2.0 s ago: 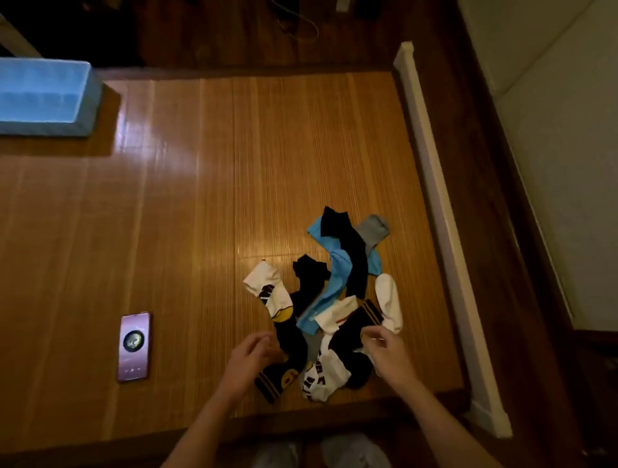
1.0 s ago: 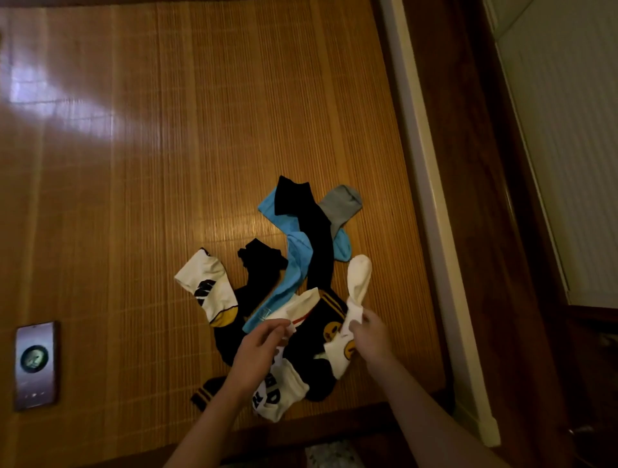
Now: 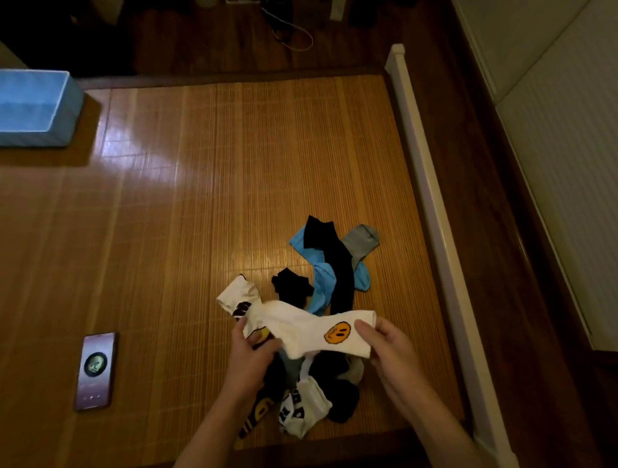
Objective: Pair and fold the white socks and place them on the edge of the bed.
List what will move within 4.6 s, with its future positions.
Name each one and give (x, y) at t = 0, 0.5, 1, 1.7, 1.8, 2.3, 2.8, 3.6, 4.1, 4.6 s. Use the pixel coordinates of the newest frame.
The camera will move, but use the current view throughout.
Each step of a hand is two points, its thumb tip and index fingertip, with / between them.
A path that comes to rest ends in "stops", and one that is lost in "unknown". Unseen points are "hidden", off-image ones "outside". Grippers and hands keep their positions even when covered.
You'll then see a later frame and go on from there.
white smiley sock: (309, 328) (290, 335) (291, 329) (330, 343) (337, 344) (383, 321) (391, 343) (396, 346) (392, 362) (401, 364)
white sock with black lettering: (303, 406) (303, 406) (303, 406) (303, 406) (303, 406) (303, 406) (311, 400) (291, 321) (275, 317) (276, 300)
white sock with red and navy stripes: (320, 327) (320, 327) (320, 327) (320, 327) (320, 327) (320, 327) (320, 327) (320, 327) (320, 327) (350, 342)
left hand: (284, 341)/(256, 309) (276, 320)/(290, 309) (239, 323)/(248, 315) (319, 352)/(328, 345) (313, 359)/(320, 356) (285, 356)/(293, 353) (310, 393)/(301, 363) (264, 312)/(287, 307) (293, 344)/(295, 328) (366, 365)/(367, 368)
right hand: (353, 325)/(349, 322) (331, 310)/(338, 304) (345, 307)/(341, 308) (346, 337)/(334, 339) (353, 333)/(347, 325) (393, 318)/(406, 315) (400, 339)/(410, 336) (408, 344)/(414, 341) (402, 360)/(408, 357) (406, 363)/(411, 361)

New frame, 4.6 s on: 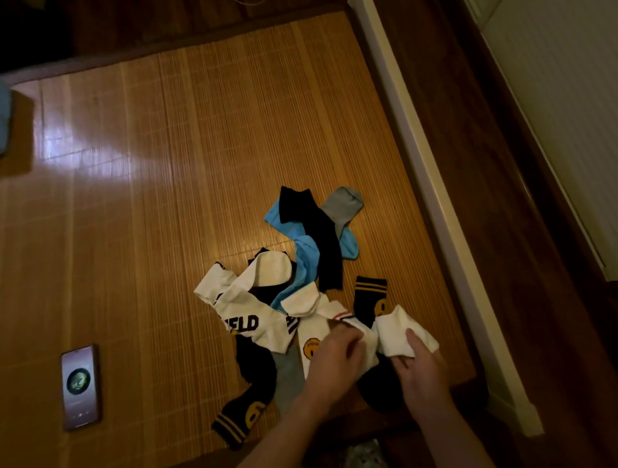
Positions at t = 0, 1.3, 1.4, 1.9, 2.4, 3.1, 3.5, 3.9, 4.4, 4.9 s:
white smiley sock: (400, 333) (346, 311) (344, 338) (341, 358) (353, 380) (364, 159) hidden hidden hidden hidden
white smiley sock: (311, 343) (311, 268) (317, 283) (299, 291) (332, 281) hidden hidden hidden hidden hidden
white sock with red and navy stripes: (340, 318) hidden hidden (323, 352) (323, 352) (323, 352) hidden hidden hidden hidden
light blue sock: (302, 268) (304, 310) (304, 318) (248, 338) outside hidden hidden hidden hidden hidden
left hand: (361, 340)/(362, 343) (279, 279)/(284, 265) (278, 287)/(284, 273) (229, 310)/(224, 287) (298, 339)/(313, 252) unknown
right hand: (405, 331)/(411, 327) (354, 290)/(334, 294) (342, 289)/(322, 291) (338, 289)/(350, 276) (348, 271)/(333, 253) unknown

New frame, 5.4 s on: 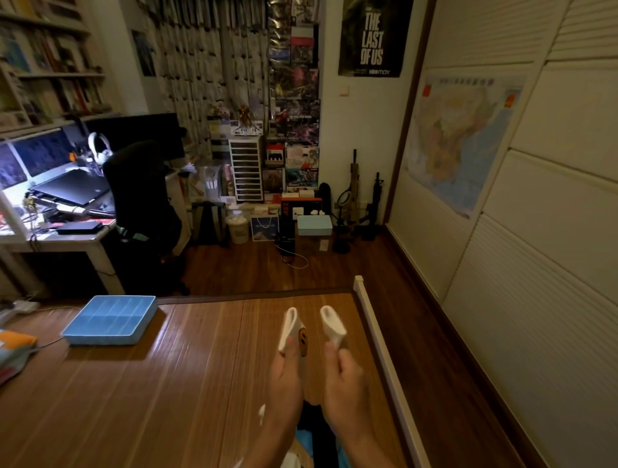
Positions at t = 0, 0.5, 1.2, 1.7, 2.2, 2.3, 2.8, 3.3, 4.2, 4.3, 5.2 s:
white smiley sock: (333, 328) (323, 376) (319, 381) (317, 380) (328, 366) (335, 361) (321, 366) (322, 370) (318, 372) (317, 372) (331, 359)
white smiley sock: (293, 335) (310, 360) (300, 378) (304, 378) (296, 360) (294, 359) (306, 362) (306, 366) (309, 372) (309, 372) (312, 348)
left hand: (295, 336)/(314, 335) (305, 344)/(323, 335) (303, 331)/(324, 326) (313, 329)/(328, 325) (279, 312)/(300, 323) (278, 312)/(296, 318) (294, 314)/(320, 316) (295, 318)/(320, 319) (315, 332)/(329, 325) (311, 326)/(329, 319) (315, 311)/(327, 305)
right hand: (328, 343)/(312, 355) (313, 347)/(322, 325) (317, 332)/(314, 331) (313, 332)/(314, 325) (342, 308)/(346, 309) (343, 310)/(351, 312) (312, 320)/(326, 300) (320, 319)/(326, 313) (318, 319)/(328, 296) (314, 320)/(320, 305) (321, 310)/(318, 303)

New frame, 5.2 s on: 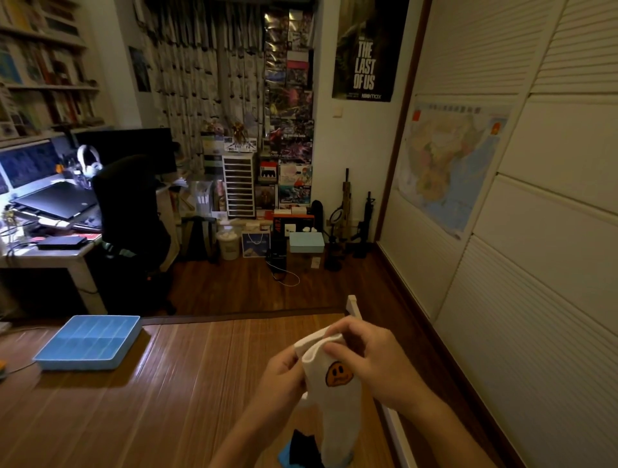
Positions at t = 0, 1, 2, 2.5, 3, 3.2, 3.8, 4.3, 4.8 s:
white smiley sock: (338, 398) (326, 397) (347, 401) (327, 414) (340, 405) (338, 407) (331, 414) stops
white smiley sock: (317, 386) (320, 397) (343, 405) (324, 416) (338, 407) (336, 410) (329, 414) (329, 416) (331, 419)
left hand: (319, 344)/(331, 337) (312, 333)/(330, 331) (321, 444)/(335, 438) (313, 397)/(336, 413) (330, 447)/(342, 417) (345, 435)/(347, 424) (333, 387)/(337, 386) (328, 387)/(336, 378) (326, 376)/(343, 388)
right hand: (327, 344)/(323, 336) (325, 333)/(328, 326) (362, 349)/(358, 335) (323, 435)/(311, 404) (352, 366)/(345, 364) (346, 358)/(338, 359) (338, 356)/(323, 359) (342, 371)/(340, 357) (346, 383)/(335, 359)

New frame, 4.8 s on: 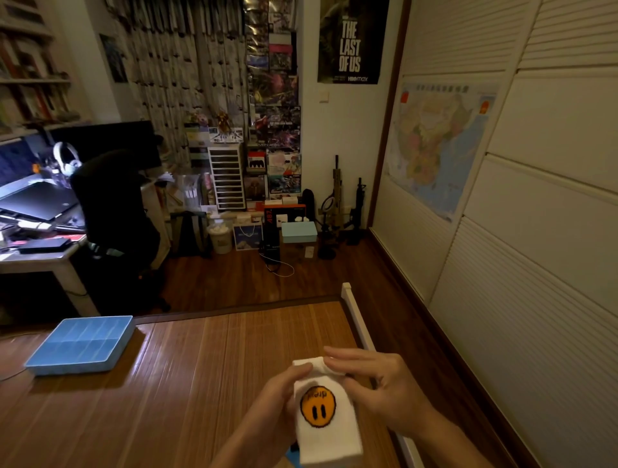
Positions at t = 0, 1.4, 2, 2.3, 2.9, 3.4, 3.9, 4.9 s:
white smiley sock: (325, 411) (334, 406) (331, 407) (333, 405) (331, 386) (335, 374) (335, 374) (336, 382)
white smiley sock: (324, 412) (332, 407) (329, 408) (331, 405) (330, 386) (335, 374) (335, 374) (336, 382)
left hand: (318, 369)/(335, 380) (316, 366)/(328, 359) (329, 387)/(331, 359) (325, 365)/(332, 355) (335, 379)/(337, 347) (332, 386)/(339, 329) (336, 390)/(340, 367) (334, 397)/(336, 372)
right hand: (338, 375)/(326, 351) (332, 376)/(329, 359) (337, 381)/(327, 359) (339, 381)/(331, 353) (336, 382)/(325, 356) (339, 386)/(328, 344) (341, 408)/(333, 359) (329, 411)/(329, 379)

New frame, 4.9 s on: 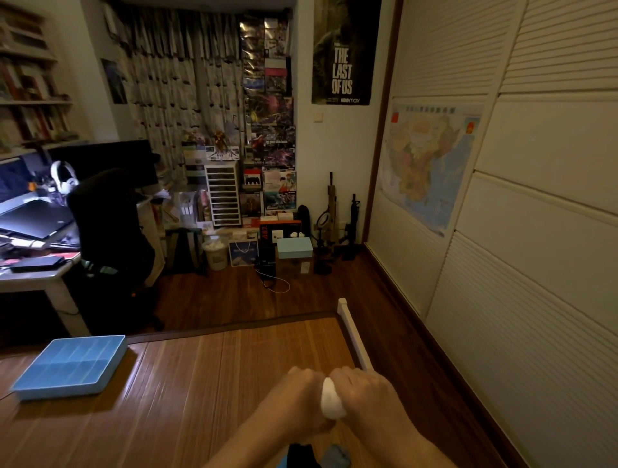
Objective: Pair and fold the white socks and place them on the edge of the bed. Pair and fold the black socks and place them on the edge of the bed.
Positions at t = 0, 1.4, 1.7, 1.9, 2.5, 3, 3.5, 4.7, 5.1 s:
white smiley sock: (332, 399) (334, 429) (332, 438) (327, 438) (334, 452) (355, 425) (351, 438) outside outside
white smiley sock: (332, 399) (334, 429) (332, 438) (327, 438) (334, 452) (355, 425) (351, 438) outside outside
left hand: (331, 414)/(333, 389) (326, 424)/(326, 401) (330, 425)/(330, 404) (328, 453)/(336, 419) (326, 456)/(328, 432) (355, 418)/(360, 418) (359, 426)/(364, 438) outside outside
right hand: (325, 429)/(325, 396) (333, 442)/(327, 401) (327, 432)/(320, 367) (325, 435)/(313, 372) (337, 453)/(331, 429) (328, 444)/(324, 437) (334, 460)/(338, 441) outside outside

